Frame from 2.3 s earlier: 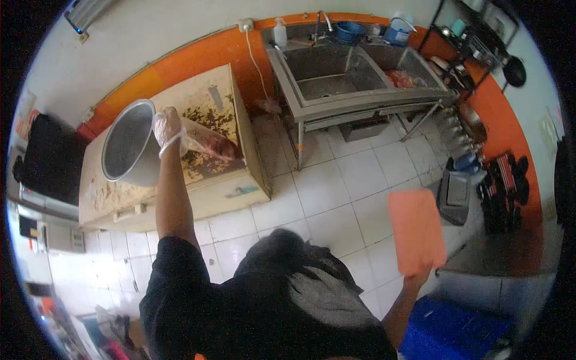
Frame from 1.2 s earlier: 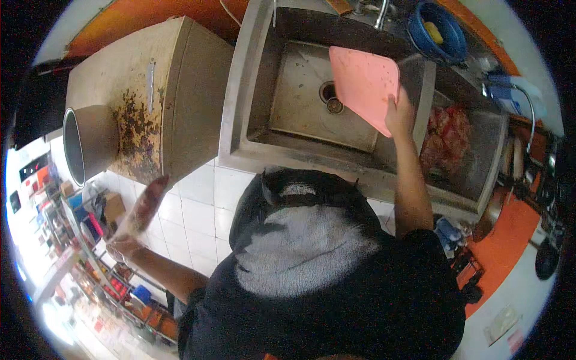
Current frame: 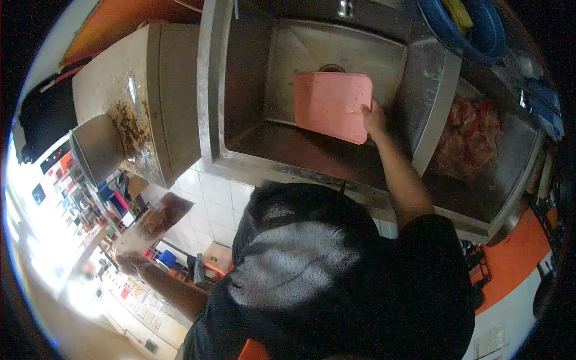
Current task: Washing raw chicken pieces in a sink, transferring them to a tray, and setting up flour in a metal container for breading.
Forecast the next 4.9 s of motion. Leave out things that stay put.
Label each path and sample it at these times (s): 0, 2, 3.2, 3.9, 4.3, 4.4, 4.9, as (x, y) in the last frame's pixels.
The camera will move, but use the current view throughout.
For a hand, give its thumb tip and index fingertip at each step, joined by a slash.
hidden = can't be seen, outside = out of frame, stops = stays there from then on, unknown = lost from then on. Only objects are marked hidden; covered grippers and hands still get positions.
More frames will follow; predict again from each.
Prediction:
pink cutting board: (333, 105) (334, 100) (329, 106) (320, 100) stops
clear plastic chicken bag: (155, 223) (163, 216) (171, 195) (255, 102) (330, 88) (335, 95) (327, 115)
left hand: (123, 251)/(124, 251) (110, 255)/(112, 253) (124, 245)/(115, 234) (213, 132)/(206, 125) (276, 72)/(282, 75) (284, 73)/(290, 76) (313, 97)/(323, 102)
right hand: (363, 107)/(368, 99) (371, 104)/(379, 97) (355, 122)/(356, 112) (315, 85)/(284, 89) (379, 91)/(373, 90) (381, 95)/(382, 95) (341, 109)/(344, 109)

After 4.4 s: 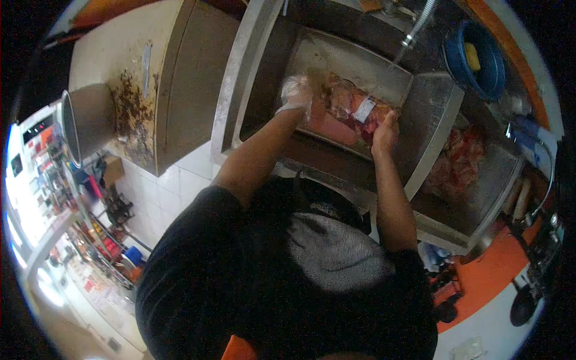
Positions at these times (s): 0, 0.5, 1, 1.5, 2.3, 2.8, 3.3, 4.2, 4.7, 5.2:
clear plastic chicken bag: (349, 104) (343, 121) (335, 116) (358, 129) (357, 153) (343, 154) (335, 143) (364, 154) (400, 284) (364, 254)
gray trash bin swing lid: hidden hidden hidden hidden hidden hidden hidden (365, 258) (365, 258) (358, 276)
left hand: (307, 75)/(312, 79) (333, 102)/(339, 108) (354, 135)/(356, 143) (356, 142)/(351, 140) (353, 170)/(347, 170) (342, 164)/(344, 167) (345, 140)/(349, 149) (370, 158)/(366, 143) (359, 151)/(353, 136) (351, 167)/(339, 150)
right hand: (389, 111)/(387, 111) (358, 117)/(358, 118) (323, 161)/(332, 165) (369, 165)/(375, 161) (370, 135)/(364, 133) (345, 140)/(352, 132) (329, 143)/(345, 119) (388, 146)/(378, 134) (407, 287)/(407, 283) (364, 259)/(360, 252)

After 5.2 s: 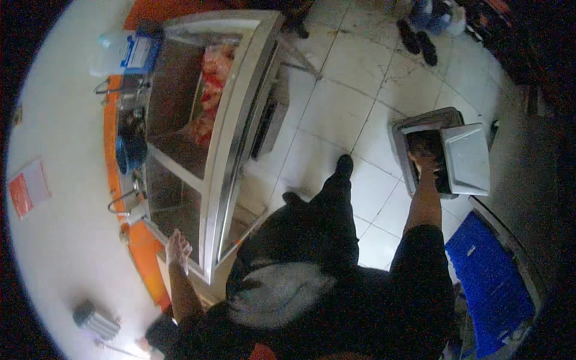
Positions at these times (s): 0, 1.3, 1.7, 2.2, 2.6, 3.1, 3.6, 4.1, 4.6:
gray trash bin swing lid: (464, 158) (426, 156) (446, 150) (447, 155) (416, 154) hidden hidden hidden hidden
left hand: (176, 233)/(179, 233) (355, 154)/(354, 139) (261, 165)/(263, 158) (210, 242)/(214, 238) (199, 235)/(199, 236) (205, 204)/(203, 203) (215, 193)/(207, 188) (238, 187)/(241, 188) (211, 196)/(206, 190)
right hand: (429, 150)/(421, 153) (346, 127)/(354, 124) (420, 161)/(424, 160) (425, 147)/(420, 147) (373, 98)/(374, 91) (170, 185)/(170, 180) (169, 203)/(170, 200) (226, 187)/(222, 185) (230, 188)/(233, 187)

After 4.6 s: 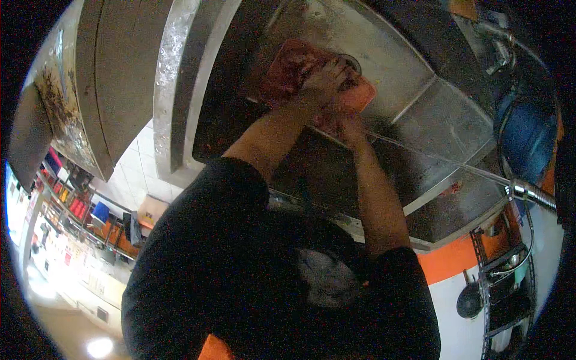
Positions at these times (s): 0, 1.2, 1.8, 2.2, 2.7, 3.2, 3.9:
raw chicken piece with yellow skin: (331, 121) (365, 117) (369, 114) (375, 119) (375, 139) (364, 199) (340, 316)
left hand: (340, 96)/(349, 79) (374, 104)/(368, 102) (383, 119)/(380, 105) (378, 100)/(370, 104) (362, 104)/(357, 87) (336, 119)/(336, 97) (331, 106)/(332, 85)
right hand: (340, 118)/(337, 111) (371, 112)/(369, 104) (374, 119)/(367, 120) (370, 124)/(374, 111) (396, 145)/(389, 135) (386, 214)/(401, 197) (400, 275)/(392, 256)

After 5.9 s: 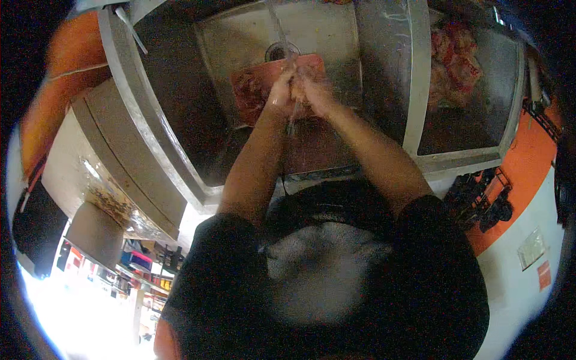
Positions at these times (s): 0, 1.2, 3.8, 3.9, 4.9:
raw chicken piece: (298, 88) (292, 108) (315, 6) stops
raw chicken piece: hidden hidden (296, 87) (295, 86) (321, 18)
left hand: (291, 63)/(305, 63) (278, 90)/(276, 81) (287, 69)/(284, 78) (287, 69)/(282, 79) (294, 90)/(288, 78)
right hand: (302, 70)/(299, 70) (278, 86)/(275, 88) (287, 82)/(288, 87) (287, 84)/(288, 86) (344, 48)/(346, 39)

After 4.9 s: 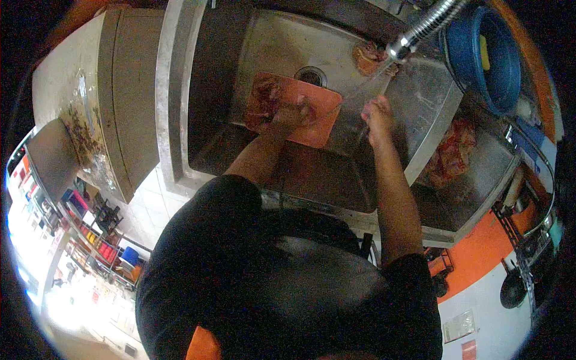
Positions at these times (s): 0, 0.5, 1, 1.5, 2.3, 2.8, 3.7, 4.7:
pink raw chicken piece: (304, 113) (305, 113) (324, 119) (309, 105) (305, 117) (354, 104) (388, 57) (388, 57)
raw chicken piece: hidden hidden hidden hidden hidden (264, 112) (275, 100) (297, 100)
left hand: (302, 113)/(304, 100) (305, 112)/(305, 98) (324, 122)/(322, 114) (312, 112)/(304, 103) (308, 133)/(308, 133) (283, 115)/(267, 97) (299, 96)/(294, 88) (304, 103)/(301, 92)
right hand: (368, 103)/(373, 95) (316, 114)/(314, 100) (325, 111)/(319, 113) (312, 95)/(320, 86) (297, 117)/(298, 101) (346, 89)/(345, 88) (318, 100)/(329, 106) (299, 87)/(291, 92)

